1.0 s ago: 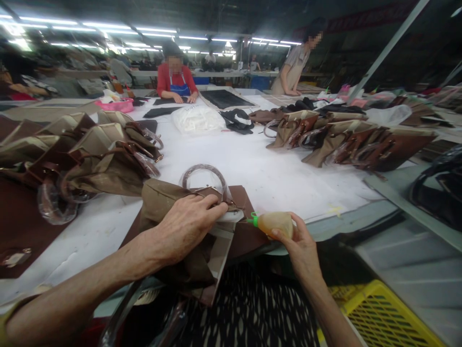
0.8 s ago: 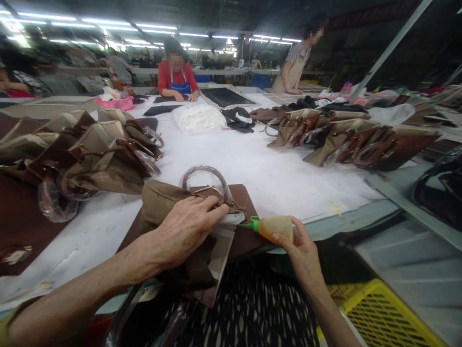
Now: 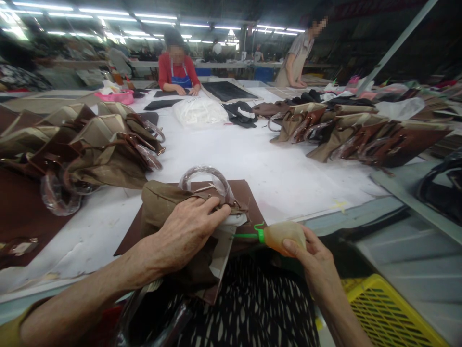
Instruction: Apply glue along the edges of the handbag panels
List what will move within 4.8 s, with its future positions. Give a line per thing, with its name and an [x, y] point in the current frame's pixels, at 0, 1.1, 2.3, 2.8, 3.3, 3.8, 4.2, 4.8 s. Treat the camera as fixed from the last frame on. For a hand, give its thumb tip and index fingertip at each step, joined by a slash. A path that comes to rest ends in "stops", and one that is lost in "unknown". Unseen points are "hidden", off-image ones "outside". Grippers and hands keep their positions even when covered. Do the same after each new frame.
glue bottle with green nozzle: [282, 237] [281, 239] [279, 263] [278, 289] [279, 246] [279, 285] [281, 294] [278, 301]
right hand: [284, 237]/[287, 225] [282, 240]/[289, 225] [281, 267]/[287, 246] [281, 295]/[285, 262] [280, 249]/[290, 233] [282, 288]/[287, 262] [287, 296]/[284, 272] [280, 297]/[273, 287]

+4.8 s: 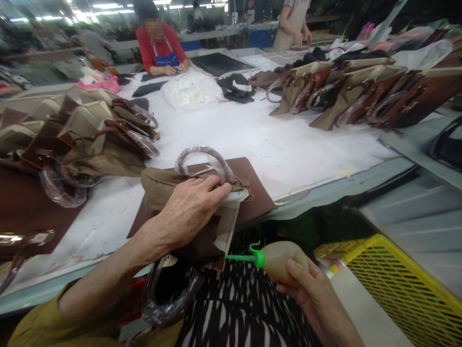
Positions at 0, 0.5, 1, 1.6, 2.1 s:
glue bottle with green nozzle: [284, 262] [286, 267] [283, 227] [279, 203] [267, 194]
brown handbag with olive lining: [188, 219] [188, 218] [191, 216] [193, 192] [193, 175]
left hand: [217, 199]/[228, 191] [218, 197]/[228, 190] [218, 194]/[229, 189] [219, 165]/[228, 166] [223, 147]/[232, 147]
right hand: [286, 258]/[279, 251] [290, 266]/[289, 251] [285, 231]/[297, 214] [277, 208]/[291, 191] [283, 207]/[273, 185]

